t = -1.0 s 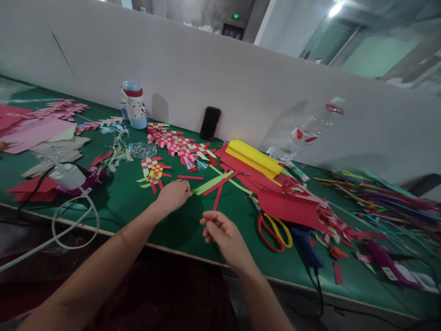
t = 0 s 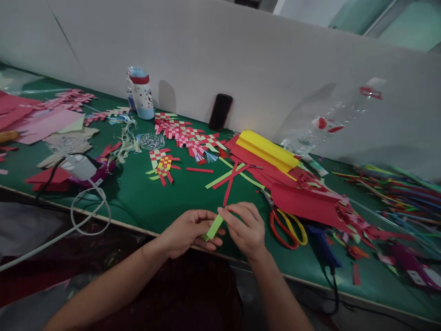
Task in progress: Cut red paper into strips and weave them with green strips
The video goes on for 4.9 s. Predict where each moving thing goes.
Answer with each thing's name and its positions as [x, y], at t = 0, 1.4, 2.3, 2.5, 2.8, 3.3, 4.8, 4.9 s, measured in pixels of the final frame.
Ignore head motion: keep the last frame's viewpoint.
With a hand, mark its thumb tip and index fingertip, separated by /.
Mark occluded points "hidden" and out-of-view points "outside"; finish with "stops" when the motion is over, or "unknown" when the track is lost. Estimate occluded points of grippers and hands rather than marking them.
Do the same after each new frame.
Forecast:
light green paper strip: [214, 227] [232, 214] [235, 222] [235, 224] [233, 223] [231, 220] [224, 213] [223, 213]
left hand: [222, 221]/[222, 224] [215, 214]/[215, 219] [218, 213]/[216, 219] [217, 212]/[217, 218] [216, 212]/[218, 216] [210, 209]/[210, 214] [206, 206]/[203, 211] [205, 206]/[202, 211]
right hand: [231, 213]/[218, 210] [226, 211]/[222, 213] [221, 216]/[219, 219] [221, 216]/[219, 218] [219, 217]/[220, 218] [223, 215]/[220, 219] [226, 212]/[225, 218] [230, 211]/[228, 219]

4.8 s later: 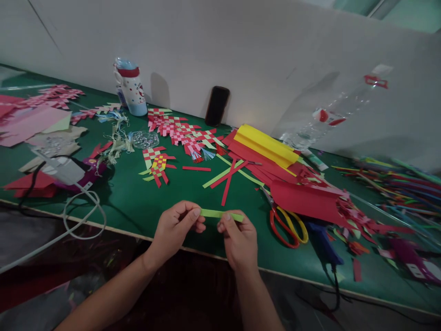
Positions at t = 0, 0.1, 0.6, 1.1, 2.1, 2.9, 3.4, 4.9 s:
light green paper strip: [221, 214] [221, 214] [220, 216] [216, 215] [217, 214] [198, 172] [196, 167] [195, 162]
light green paper strip: [221, 175] [221, 175] [221, 175] [221, 175] [221, 175] [221, 175] [202, 171] [215, 163]
light green paper strip: [241, 172] [241, 172] [241, 172] [241, 172] [241, 172] [241, 172] [228, 158] [224, 153]
red paper strip: [228, 176] [228, 176] [228, 176] [228, 176] [228, 176] [228, 176] [222, 171] [218, 168]
left hand: [203, 208]/[200, 213] [201, 208]/[198, 213] [207, 213]/[203, 215] [204, 210]/[201, 216] [204, 210]/[203, 217] [189, 165]/[190, 169] [190, 164]/[191, 155] [222, 180]/[226, 190]
right hand: [224, 213]/[223, 220] [227, 213]/[226, 220] [224, 215]/[222, 222] [231, 215]/[223, 216] [235, 213]/[226, 217] [238, 174]/[231, 168] [236, 175]/[232, 176] [222, 175]/[226, 178]

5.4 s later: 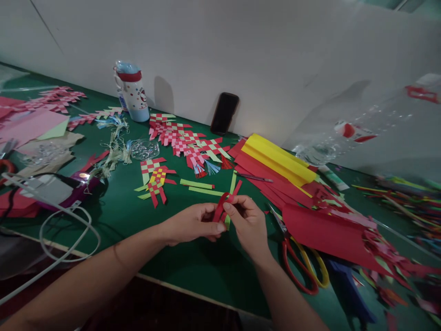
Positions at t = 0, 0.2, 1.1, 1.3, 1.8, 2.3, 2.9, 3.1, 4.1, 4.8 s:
red paper strip: [220, 209] [222, 205] [237, 208] [242, 205] [240, 206] [240, 207] [239, 207] [226, 204] [236, 205] [227, 199]
left hand: [230, 227]/[227, 223] [229, 220]/[223, 225] [222, 215]/[217, 214] [222, 215]/[217, 211] [220, 211]/[217, 210] [220, 210]/[216, 209] [221, 208]/[214, 209] [220, 206]/[213, 209] [222, 204]/[213, 207] [215, 200]/[208, 202]
right hand: [225, 203]/[230, 204] [225, 203]/[230, 200] [219, 207]/[221, 207] [225, 204]/[224, 204] [223, 205]/[223, 205] [223, 203]/[222, 206] [222, 203]/[222, 206] [234, 198]/[234, 201] [228, 204]/[229, 200] [247, 196]/[246, 200]

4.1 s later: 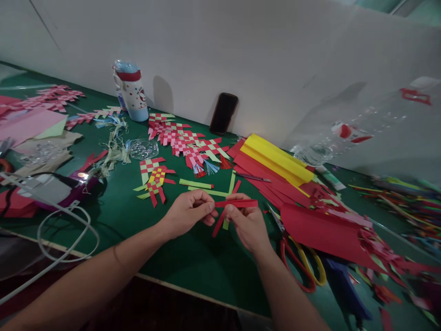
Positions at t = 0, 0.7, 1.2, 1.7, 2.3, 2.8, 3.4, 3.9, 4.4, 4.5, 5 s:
red paper strip: [236, 204] [226, 199] [222, 207] [238, 207] [223, 197] [209, 183] [195, 174] [197, 173] [205, 172] stops
red paper strip: [223, 215] [223, 215] [223, 215] [223, 215] [223, 215] [223, 215] [224, 213] [222, 208] [223, 208] [225, 211] [229, 207]
left hand: [221, 204]/[212, 207] [215, 200]/[207, 202] [218, 202]/[210, 204] [221, 205]/[212, 207] [210, 197]/[205, 200] [198, 186]/[194, 188] [190, 178]/[188, 177] [189, 174]/[186, 179] [197, 185]/[200, 178] [207, 196]/[215, 189] [220, 211]/[219, 220]
right hand: [227, 203]/[228, 200] [246, 195]/[245, 200] [228, 205]/[229, 195] [217, 210]/[219, 204] [245, 195]/[244, 199] [245, 194]/[241, 188] [236, 206]/[231, 206] [236, 208]/[234, 210] [236, 211]/[234, 212] [233, 212]/[234, 212] [229, 204]/[234, 205]

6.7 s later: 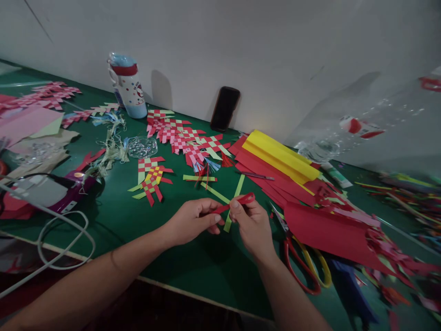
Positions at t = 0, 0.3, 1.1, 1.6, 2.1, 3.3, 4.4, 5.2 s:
red paper strip: [232, 204] [233, 203] [238, 202] [239, 204] [239, 203] [231, 204] [241, 203] [233, 204]
left hand: [227, 219]/[223, 216] [226, 214]/[220, 214] [224, 212]/[219, 210] [223, 208]/[217, 208] [223, 210]/[217, 210] [224, 211]/[215, 210] [222, 204]/[223, 212] [224, 213]/[217, 215]
right hand: [232, 200]/[231, 206] [223, 206]/[223, 205] [223, 205]/[224, 206] [223, 204]/[225, 207] [226, 202]/[225, 207] [246, 194]/[238, 199] [231, 204]/[231, 205] [251, 193]/[248, 197]

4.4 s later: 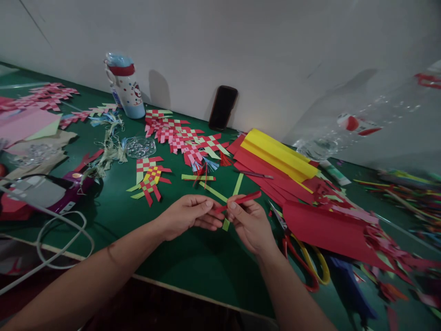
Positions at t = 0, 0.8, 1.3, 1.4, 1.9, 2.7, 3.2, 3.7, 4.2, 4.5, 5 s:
light green paper strip: [220, 196] [220, 196] [220, 196] [220, 196] [220, 196] [220, 196] [220, 196] [227, 207] [240, 216] [227, 212] [218, 205]
red paper strip: [238, 201] [231, 202] [235, 202] [235, 201] [233, 201] [223, 202] [191, 172] stops
left hand: [219, 202]/[221, 210] [222, 211]/[215, 213] [221, 211]/[214, 213] [221, 211]/[215, 213] [219, 210]/[213, 212] [212, 207]/[209, 209] [188, 178]/[186, 181] [183, 174]/[181, 163] [215, 208]/[223, 201] [222, 208]/[229, 210] [226, 216]/[225, 219]
right hand: [228, 202]/[229, 204] [248, 191]/[246, 195] [227, 203]/[226, 197] [221, 204]/[221, 204] [222, 202]/[223, 206] [237, 194]/[236, 200] [238, 201]/[240, 198] [237, 206]/[237, 210] [236, 212]/[238, 213] [229, 209]/[233, 202] [225, 204]/[231, 195]

